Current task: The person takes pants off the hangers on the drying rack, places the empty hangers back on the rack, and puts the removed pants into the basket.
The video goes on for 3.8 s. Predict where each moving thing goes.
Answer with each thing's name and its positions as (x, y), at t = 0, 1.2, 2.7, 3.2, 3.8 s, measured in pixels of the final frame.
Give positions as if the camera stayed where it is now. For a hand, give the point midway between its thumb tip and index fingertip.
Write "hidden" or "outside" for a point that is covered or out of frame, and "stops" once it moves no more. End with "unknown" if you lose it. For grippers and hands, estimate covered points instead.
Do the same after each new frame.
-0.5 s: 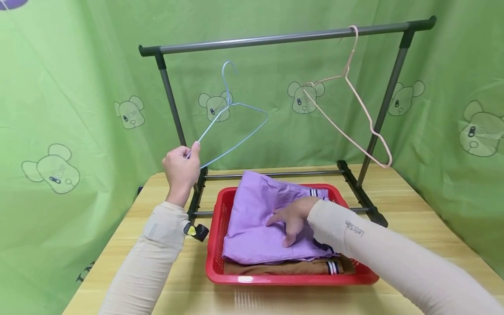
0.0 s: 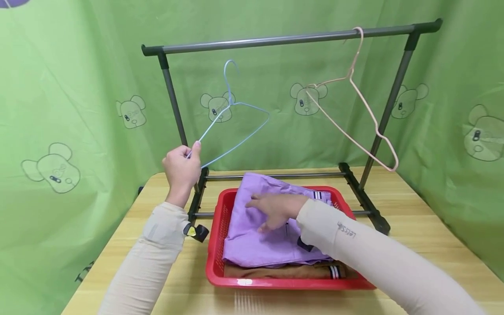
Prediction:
light blue wire hanger: (230, 122) (229, 118) (231, 106) (224, 108) (232, 109)
left hand: (211, 152) (210, 149) (216, 137) (218, 139) (214, 150)
right hand: (266, 220) (263, 233) (264, 234) (264, 232) (273, 227)

